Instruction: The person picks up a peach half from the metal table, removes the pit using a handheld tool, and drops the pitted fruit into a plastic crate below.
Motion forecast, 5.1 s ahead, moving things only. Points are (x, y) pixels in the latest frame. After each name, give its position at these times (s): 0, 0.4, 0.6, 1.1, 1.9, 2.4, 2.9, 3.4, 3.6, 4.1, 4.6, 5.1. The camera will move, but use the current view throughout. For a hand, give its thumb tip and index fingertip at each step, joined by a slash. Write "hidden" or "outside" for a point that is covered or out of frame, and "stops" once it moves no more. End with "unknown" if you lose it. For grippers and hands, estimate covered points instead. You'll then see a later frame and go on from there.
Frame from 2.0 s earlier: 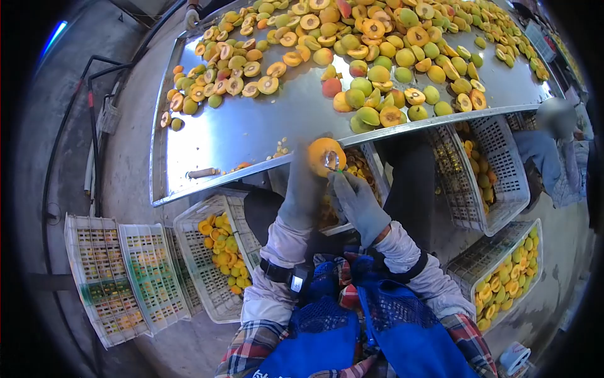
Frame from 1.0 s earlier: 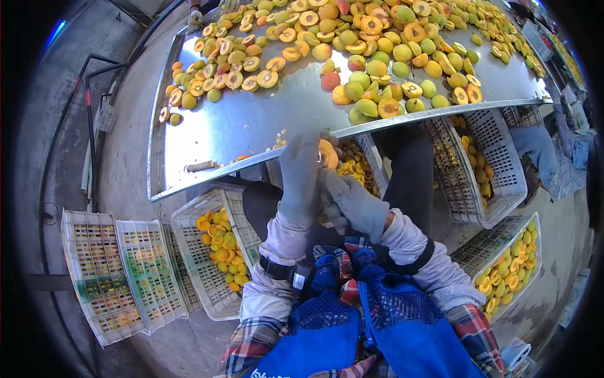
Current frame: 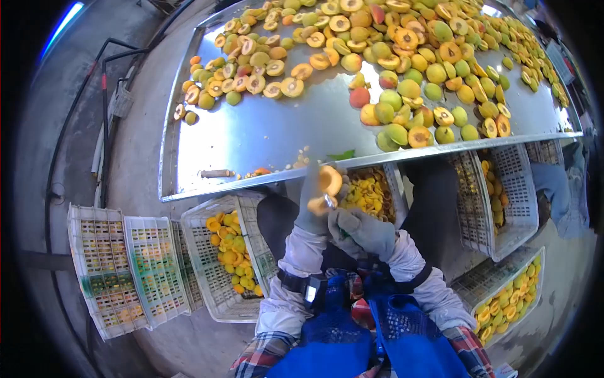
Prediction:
green-handled pitting tool: (331, 204) (363, 189) (358, 194) (365, 182) (364, 191) (347, 187) (358, 198) (356, 196) (349, 201) (357, 187) (352, 150) (344, 168)
orange peach half: (327, 180) (223, 221) hidden hidden hidden hidden hidden hidden hidden hidden hidden hidden
yellow peach half: (292, 87) (292, 87) (292, 87) (332, 115) (341, 174) (346, 175) (354, 166) (357, 170) (321, 178) hidden hidden hidden
yellow-green peach half: (274, 90) (274, 90) (274, 90) (306, 96) (327, 108) (327, 108) (327, 108) (327, 108) (327, 108) (327, 108) (340, 135) (346, 155)
left hand: (318, 165)/(332, 163) (227, 213)/(219, 211) (254, 150)/(242, 141) (335, 118)/(325, 111) (328, 162)/(337, 156) (323, 160)/(337, 159) (347, 152)/(356, 153) (347, 154)/(364, 163) (311, 172)/(324, 173) (321, 127)/(307, 107) (327, 121)/(344, 118) (320, 130)/(350, 135)
right hand: (338, 214)/(336, 235) (353, 190)/(359, 198) (351, 198)/(355, 202) (356, 188)/(359, 184) (352, 197)/(355, 196) (344, 196)/(335, 203) (360, 180)/(359, 215) (363, 181)/(364, 213) (353, 191)/(356, 224) (352, 191)/(361, 191) (355, 156)/(346, 167) (346, 174)/(336, 186)

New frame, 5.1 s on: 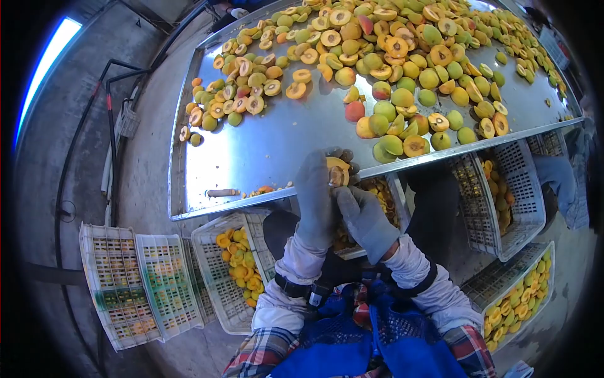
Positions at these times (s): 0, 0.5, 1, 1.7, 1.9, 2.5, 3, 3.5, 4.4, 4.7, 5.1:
green-handled pitting tool: (337, 184) (349, 206) (357, 208) (367, 169) (354, 173) (355, 175) (349, 187) (341, 184) (366, 204) (387, 178) (358, 163)
yellow-green peach half: (336, 172) (350, 178) (228, 237) hidden hidden hidden hidden hidden hidden hidden hidden
orange peach half: (364, 128) (364, 128) (364, 128) (350, 135) (344, 157) (337, 168) (338, 172) (345, 171) hidden hidden hidden
yellow-green peach half: (378, 124) (378, 124) (378, 124) (378, 124) (378, 124) (378, 124) (378, 124) (378, 124) (378, 124) (383, 122) (352, 145)
left hand: (309, 151)/(340, 152) (336, 158)/(356, 164) (239, 225)/(226, 221) (356, 138)/(354, 125) (346, 153)/(349, 142) (327, 167)/(336, 162) (328, 162)/(335, 157) (328, 150)/(347, 157) (290, 165)/(281, 157) (386, 125)/(374, 113) (339, 131)/(356, 132)
right hand: (338, 190)/(331, 202) (353, 189)/(354, 227) (362, 197)/(360, 226) (368, 174)/(358, 188) (355, 180)/(345, 191) (338, 181)/(348, 169) (344, 193)/(341, 198) (343, 184)/(342, 217) (369, 193)/(368, 220) (392, 176)/(384, 198) (358, 167)/(353, 180)

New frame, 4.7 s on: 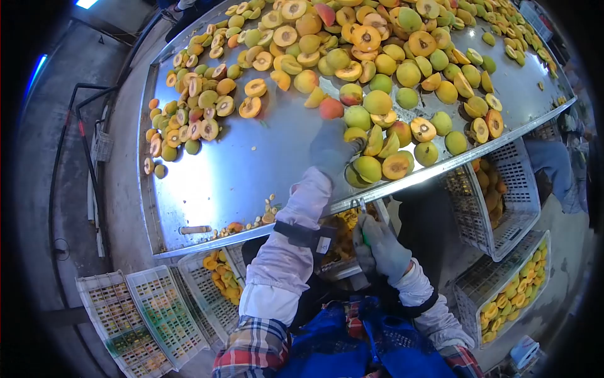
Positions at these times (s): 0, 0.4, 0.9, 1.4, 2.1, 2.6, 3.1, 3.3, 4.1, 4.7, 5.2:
green-handled pitting tool: (362, 217) (323, 213) (308, 256) (309, 301) (316, 291) (315, 275) (344, 236) (343, 231) (306, 260) (330, 298) (345, 252)
yellow-green peach half: (355, 138) (311, 204) (285, 274) (302, 275) (287, 248) hidden hidden hidden hidden hidden hidden
red-skinned peach half: (331, 109) (331, 109) (331, 109) (331, 109) (331, 109) (331, 109) (337, 114) (321, 155) (302, 256) (330, 263) (248, 266)
left hand: (359, 142)/(343, 126) (294, 185)/(318, 175) (251, 254)/(291, 232) (289, 248)/(311, 242) (267, 235)/(288, 227) (310, 254)/(287, 226) (340, 121)/(335, 96) (325, 150)/(316, 136) (279, 244)/(298, 230) (313, 246)/(341, 239) (236, 263)/(236, 258)
right hand: (368, 217)/(359, 241) (324, 222)/(321, 230) (301, 269)/(296, 262) (307, 281)/(314, 313) (317, 280)/(326, 305) (306, 267)/(315, 292) (349, 232)/(346, 253) (343, 236)/(335, 247) (309, 270)/(306, 276) (335, 281)/(339, 314) (344, 244)/(343, 265)

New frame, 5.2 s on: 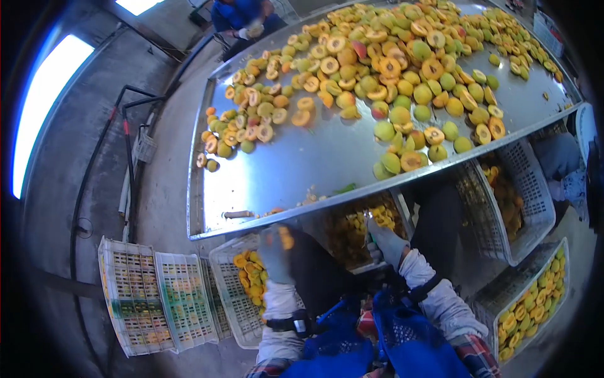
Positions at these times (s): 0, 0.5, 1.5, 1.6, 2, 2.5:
green-handled pitting tool: (369, 227) (373, 221) (339, 225) (339, 227) (344, 229) (354, 232)
green peach half: (391, 163) (391, 163) (337, 210) (338, 212) (348, 213) (355, 212)
left hand: (274, 234)/(275, 231) (373, 180)/(375, 162) (316, 197)/(336, 198) (317, 200)/(337, 199) (333, 200)/(352, 199) (343, 196)/(366, 204)
right hand: (368, 219)/(367, 240) (374, 221)/(372, 240) (337, 231)/(332, 236) (336, 231)/(329, 240) (348, 227)/(344, 253) (361, 220)/(362, 248)

